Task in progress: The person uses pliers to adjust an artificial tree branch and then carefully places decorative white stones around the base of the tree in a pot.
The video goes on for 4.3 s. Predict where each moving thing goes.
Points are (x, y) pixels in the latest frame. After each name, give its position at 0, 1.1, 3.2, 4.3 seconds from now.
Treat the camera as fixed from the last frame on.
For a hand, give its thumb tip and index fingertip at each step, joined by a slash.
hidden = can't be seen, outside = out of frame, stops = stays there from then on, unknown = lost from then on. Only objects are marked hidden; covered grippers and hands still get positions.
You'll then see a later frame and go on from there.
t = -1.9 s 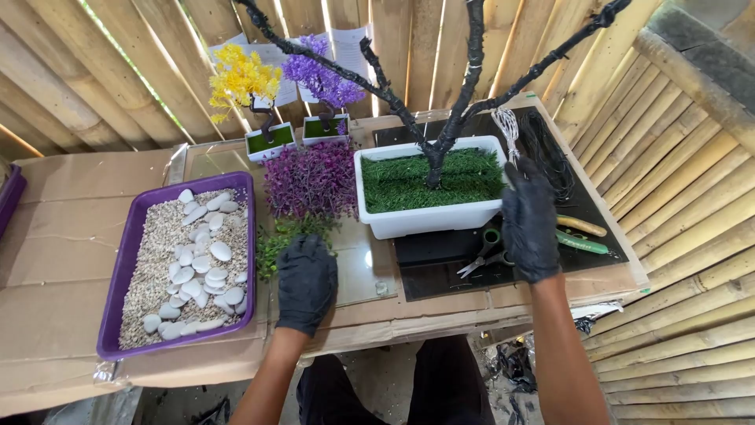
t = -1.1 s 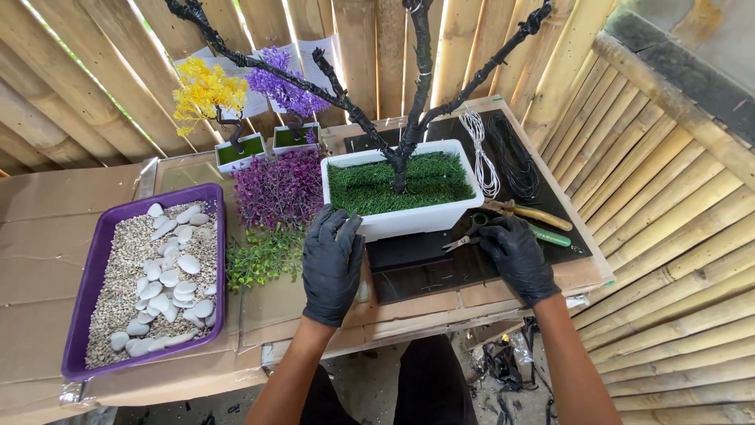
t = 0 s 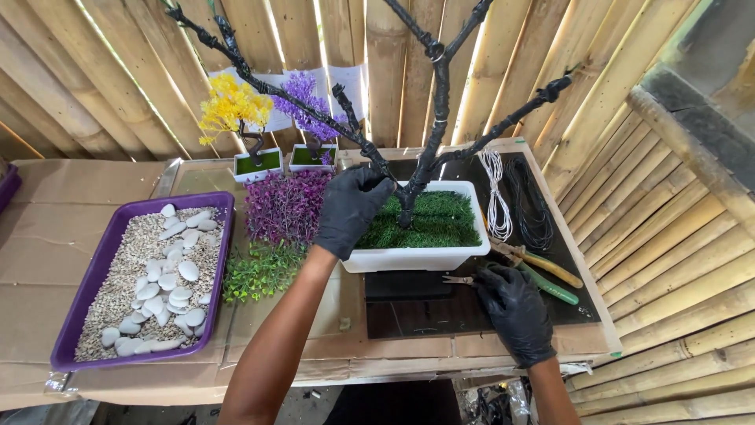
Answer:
pliers with green and yellow handles: (531, 263) (550, 261) (427, 182) (412, 179)
right hand: (481, 288)/(481, 269) (560, 294)/(569, 290) (537, 155)/(496, 177) (447, 181)/(471, 188)

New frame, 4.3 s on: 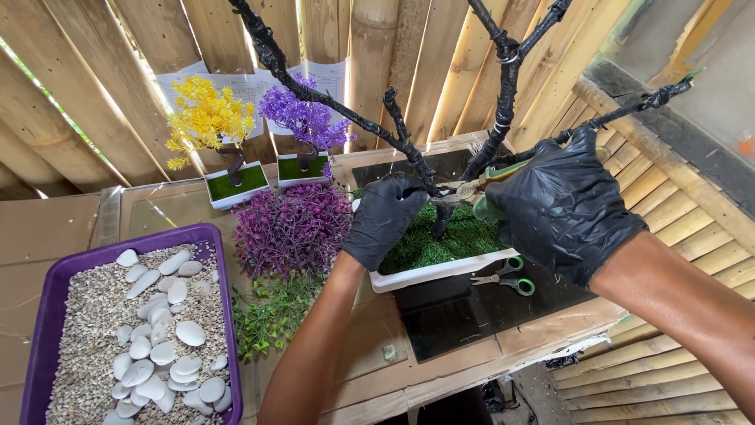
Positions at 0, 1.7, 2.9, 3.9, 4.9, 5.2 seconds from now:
pliers with green and yellow handles: (484, 192) (561, 241) (528, 207) (509, 210) (544, 220) (533, 224)
left hand: (427, 195)/(429, 190) (433, 195)/(431, 190) (436, 193)/(433, 187) (435, 192)/(432, 185) (439, 194)/(427, 200) (471, 210)/(451, 178)
right hand: (499, 188)/(529, 194) (570, 286)/(561, 252) (538, 203)/(529, 188) (504, 238)/(504, 220) (516, 248)/(522, 225) (521, 250)/(532, 236)

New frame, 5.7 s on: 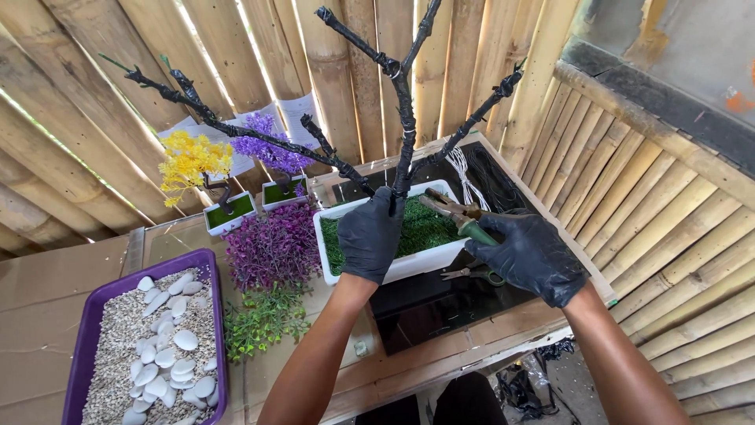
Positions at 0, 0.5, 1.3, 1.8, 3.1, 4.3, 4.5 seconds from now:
pliers with green and yellow handles: (465, 217) (448, 217) (425, 224) (426, 226) (425, 225) (493, 272) (501, 273)
right hand: (463, 245)/(470, 234) (437, 246)/(446, 234) (415, 249)/(431, 238) (411, 249)/(430, 237) (416, 241)/(427, 238) (475, 287)/(481, 274) (485, 294)/(488, 283)

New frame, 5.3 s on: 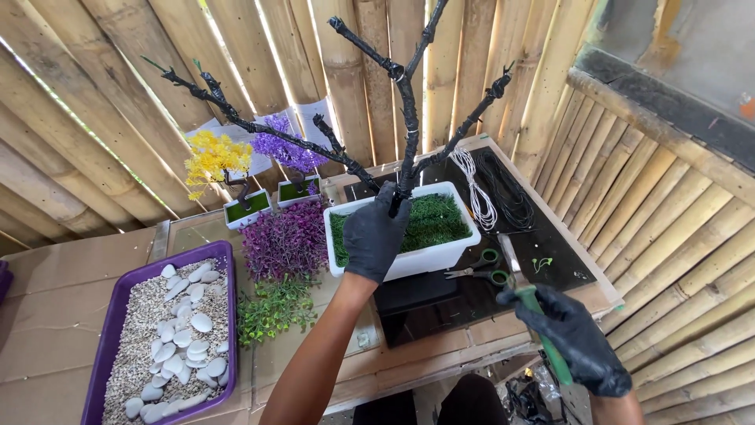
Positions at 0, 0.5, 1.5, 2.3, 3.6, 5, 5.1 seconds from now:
pliers with green and yellow handles: (524, 292) (527, 316) (500, 142) (493, 134) (488, 128) (503, 128) (510, 126)
left hand: (405, 201)/(392, 186) (421, 175)/(408, 162) (434, 148)/(420, 136) (447, 154)/(430, 150) (424, 155)/(429, 147) (438, 159)/(436, 141) (439, 160)/(437, 141)
right hand: (517, 312)/(503, 300) (517, 332)/(511, 318) (515, 151)/(522, 150) (506, 138)/(510, 133) (494, 114)/(481, 94) (515, 101)/(509, 66) (530, 97)/(519, 64)

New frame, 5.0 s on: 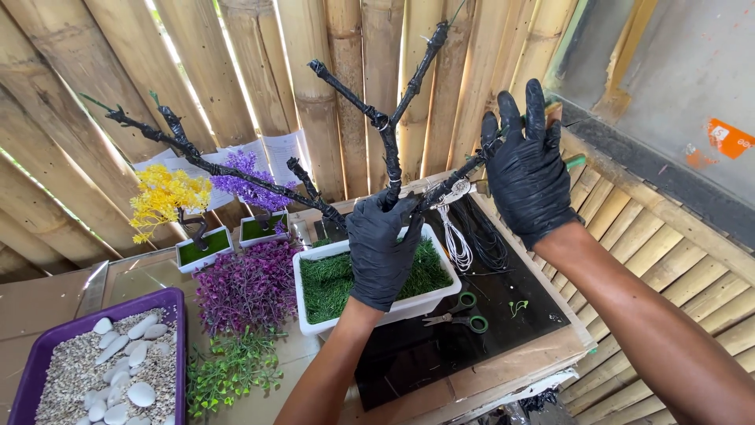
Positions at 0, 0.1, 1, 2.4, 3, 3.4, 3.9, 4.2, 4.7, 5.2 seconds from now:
pliers with green and yellow handles: (481, 181) (487, 179) (486, 188) (484, 173) (484, 170) (478, 171) (485, 170) (513, 182) (514, 172) (515, 175)
left hand: (417, 213)/(415, 194) (419, 213)/(416, 194) (427, 215)/(421, 190) (423, 203)/(425, 210) (424, 206)/(422, 210) (431, 211)/(413, 202) (430, 206)/(421, 202) (429, 208)/(423, 203) (458, 182)/(448, 166) (458, 186)/(449, 169)
right hand: (493, 155)/(487, 121) (507, 151)/(497, 120) (503, 204)/(497, 139) (497, 150)/(486, 146) (481, 140)/(485, 150) (469, 151)/(475, 143) (494, 145)/(491, 121) (516, 187)/(523, 159) (516, 175)/(523, 138) (521, 189)/(526, 160)

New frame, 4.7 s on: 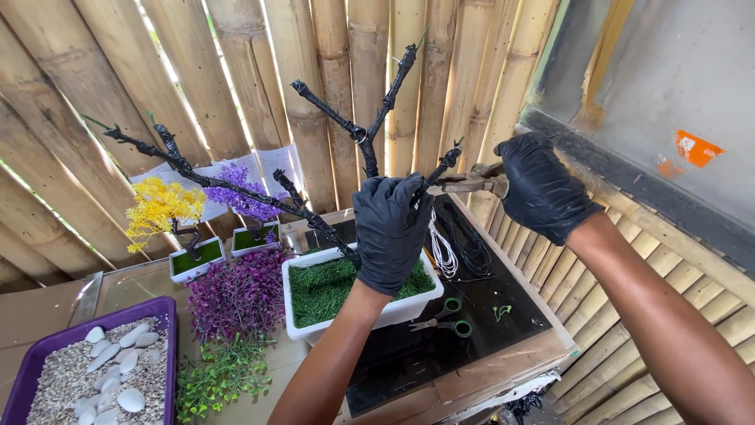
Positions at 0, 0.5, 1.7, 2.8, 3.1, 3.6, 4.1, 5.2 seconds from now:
pliers with green and yellow handles: (490, 179) (490, 181) (474, 190) (470, 198) (470, 200) (473, 200) (507, 209) (476, 348)
left hand: (431, 187)/(420, 173) (432, 192)/(423, 176) (426, 192)/(421, 176) (427, 190)/(419, 172) (429, 189)/(420, 172) (433, 190)/(419, 173) (439, 193)/(425, 168) (258, 225)/(257, 232)
right hand: (491, 182)/(496, 147) (496, 195)/(499, 168) (484, 207)/(490, 172) (478, 218)/(488, 177) (465, 206)/(477, 191) (478, 216)/(487, 184) (520, 228)/(524, 187) (480, 347)/(472, 326)

